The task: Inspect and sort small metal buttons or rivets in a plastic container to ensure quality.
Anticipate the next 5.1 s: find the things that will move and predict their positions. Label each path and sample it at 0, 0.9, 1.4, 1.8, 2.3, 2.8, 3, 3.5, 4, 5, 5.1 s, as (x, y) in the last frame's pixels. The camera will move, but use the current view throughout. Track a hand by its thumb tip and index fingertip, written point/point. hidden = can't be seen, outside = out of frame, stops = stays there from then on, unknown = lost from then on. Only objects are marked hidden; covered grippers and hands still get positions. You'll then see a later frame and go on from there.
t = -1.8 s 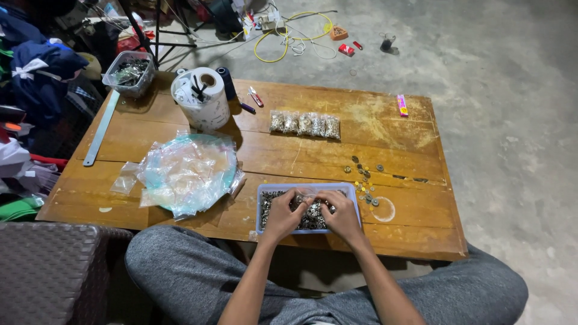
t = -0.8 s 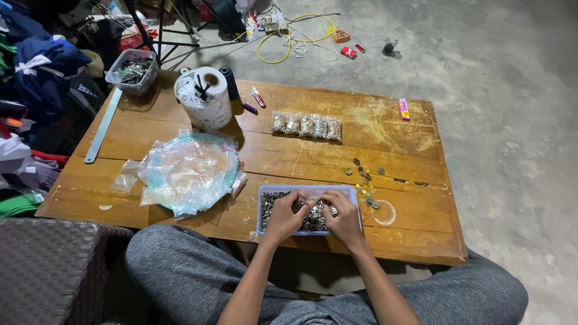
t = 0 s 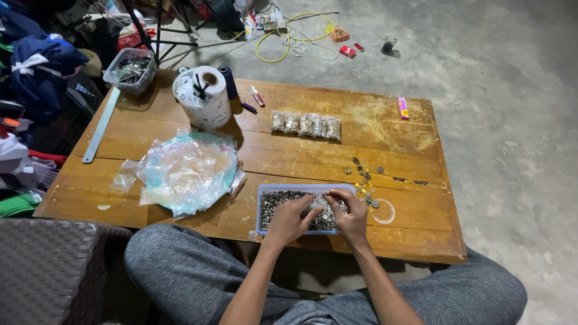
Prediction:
small clear plastic bag: (316, 202) (304, 197) (312, 202) (304, 196) (304, 195) (315, 202) (312, 200) (307, 201) (313, 205) (300, 199) (301, 199)
left hand: (319, 211)/(316, 201) (313, 196)/(310, 196) (317, 211)/(316, 197) (310, 192)/(313, 192) (312, 198)/(307, 192) (316, 214)/(310, 203) (316, 205)/(309, 205) (310, 200)/(306, 205) (318, 215)/(312, 202) (307, 194)/(305, 199) (306, 194)/(303, 200)
right hand: (327, 197)/(330, 191) (315, 213)/(311, 205) (324, 200)/(318, 197) (319, 218)/(309, 194) (313, 204)/(310, 195) (326, 202)/(312, 193) (329, 201)/(317, 191) (316, 205)/(312, 202) (322, 202)/(323, 194) (313, 207)/(309, 199) (314, 207)/(308, 197)

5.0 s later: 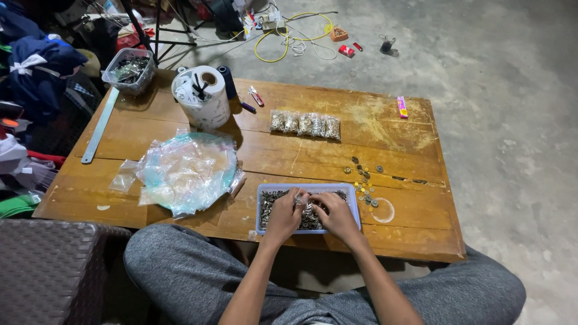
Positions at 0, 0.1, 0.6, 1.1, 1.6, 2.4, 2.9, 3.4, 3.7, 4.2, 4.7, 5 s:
small clear plastic bag: (300, 200) (301, 200) (309, 203) (313, 207) (305, 193) (305, 198) (306, 201) (310, 204) (312, 204) (305, 199) stops
left hand: (307, 195)/(305, 199) (306, 194)/(303, 201) (316, 211)/(308, 203) (314, 215)/(309, 206) (308, 204)/(306, 188) (314, 200)/(309, 194) (317, 207)/(304, 204) (320, 214)/(315, 202) (317, 215)/(312, 203) (315, 206)/(310, 200) (311, 199)/(308, 196) (316, 203)/(313, 197)
right hand: (313, 208)/(309, 199) (314, 208)/(308, 197) (321, 208)/(314, 200) (320, 205)/(320, 200) (313, 197)/(314, 188) (316, 202)/(313, 195) (315, 202)/(312, 192) (325, 200)/(326, 186) (321, 201)/(325, 186) (317, 195)/(317, 190) (311, 209)/(309, 204) (318, 199)/(317, 193)

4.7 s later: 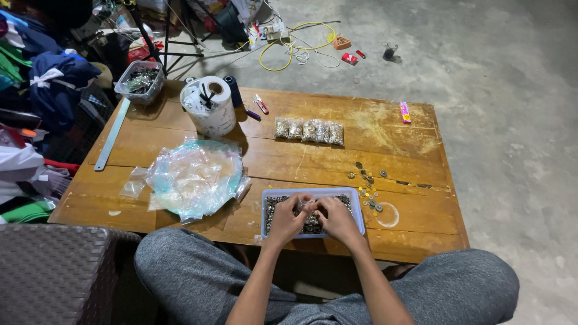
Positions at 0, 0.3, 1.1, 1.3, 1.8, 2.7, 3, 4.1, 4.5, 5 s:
left hand: (316, 205)/(313, 202) (320, 209)/(317, 203) (306, 195)/(309, 194) (310, 198)/(307, 191) (317, 208)/(307, 187) (314, 215)/(313, 204) (313, 202)/(310, 198) (312, 202)/(308, 196) (312, 201)/(309, 200) (316, 198)/(312, 199)
right hand: (315, 215)/(314, 211) (323, 205)/(321, 199) (313, 215)/(313, 211) (313, 217)/(311, 209) (321, 204)/(316, 197) (331, 197)/(326, 186) (316, 220)/(313, 202) (323, 205)/(319, 199) (328, 208)/(320, 201) (327, 208)/(323, 204)

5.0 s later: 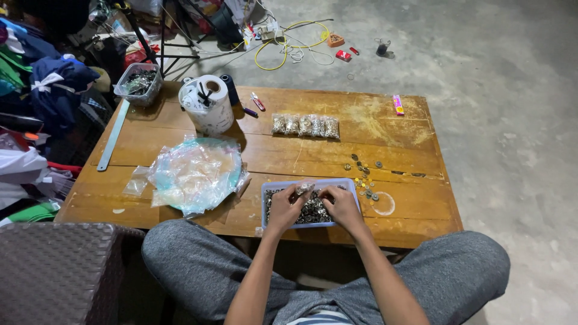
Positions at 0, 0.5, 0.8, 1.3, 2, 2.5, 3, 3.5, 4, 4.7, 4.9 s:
small clear plastic bag: (303, 190) (302, 191) (309, 190) (307, 189) (307, 190) (305, 191) (308, 184) (313, 184) (311, 230) (303, 209) (307, 207)
left hand: (311, 191)/(307, 193) (319, 194)/(308, 183) (320, 194)/(314, 188) (314, 188)/(316, 184) (319, 192)/(310, 189) (319, 194)/(310, 190) (317, 187)/(312, 183) (318, 196)/(319, 179) (320, 239)/(320, 222) (311, 215)/(310, 201) (317, 215)/(313, 204)
right hand: (323, 202)/(319, 198) (321, 199)/(319, 194) (333, 179)/(334, 176) (328, 180)/(327, 177) (323, 198)/(319, 191) (327, 195)/(321, 191) (325, 190)/(320, 182) (326, 175)/(320, 170) (337, 248)/(316, 232) (327, 219)/(321, 213) (326, 208)/(321, 202)

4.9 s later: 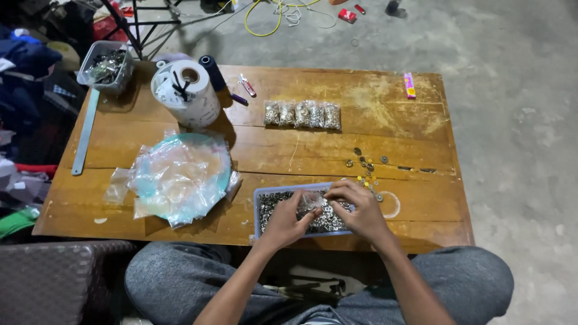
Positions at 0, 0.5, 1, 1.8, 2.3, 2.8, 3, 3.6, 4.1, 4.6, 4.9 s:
small clear plastic bag: (311, 202) (312, 210) (307, 204) (305, 206) (304, 208) (309, 209) (311, 214) (308, 208) (302, 206) (308, 206) (312, 205)
left hand: (322, 211)/(317, 198) (316, 225)/(320, 199) (327, 218)/(318, 195) (323, 214)/(319, 199) (316, 212)/(317, 203) (316, 216)/(320, 212) (314, 224)/(318, 209) (319, 215)/(313, 202) (312, 206)/(310, 201) (319, 210)/(312, 204) (317, 213)/(310, 202)
right hand: (332, 203)/(327, 197) (332, 198)/(324, 191) (328, 221)/(322, 206) (330, 221)/(324, 212) (325, 212)/(322, 209) (327, 204)/(324, 198) (324, 208)/(318, 202) (326, 206)/(322, 195) (323, 218)/(320, 215) (327, 211)/(321, 205) (328, 197)/(324, 190)

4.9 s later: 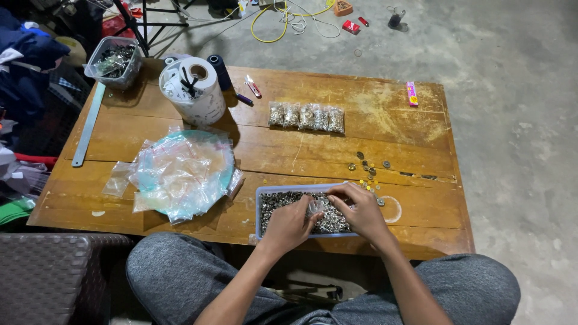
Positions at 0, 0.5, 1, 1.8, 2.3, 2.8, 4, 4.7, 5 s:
small clear plastic bag: (314, 207) (315, 204) (304, 207) (310, 207) (313, 207) (307, 203) (271, 185) (284, 189) (289, 192)
left hand: (319, 215)/(312, 204) (323, 216)/(321, 199) (318, 203)/(315, 200) (322, 208)/(318, 203) (321, 217)/(318, 203) (318, 213)/(316, 203) (286, 177)/(283, 185) (298, 182)/(292, 188) (305, 194)/(297, 191)
right hand: (331, 199)/(326, 192) (330, 195)/(327, 191) (315, 225)/(314, 211) (324, 206)/(326, 205) (324, 192)/(321, 188) (325, 192)/(318, 189) (319, 204)/(316, 190) (313, 207)/(308, 199) (317, 204)/(308, 198)

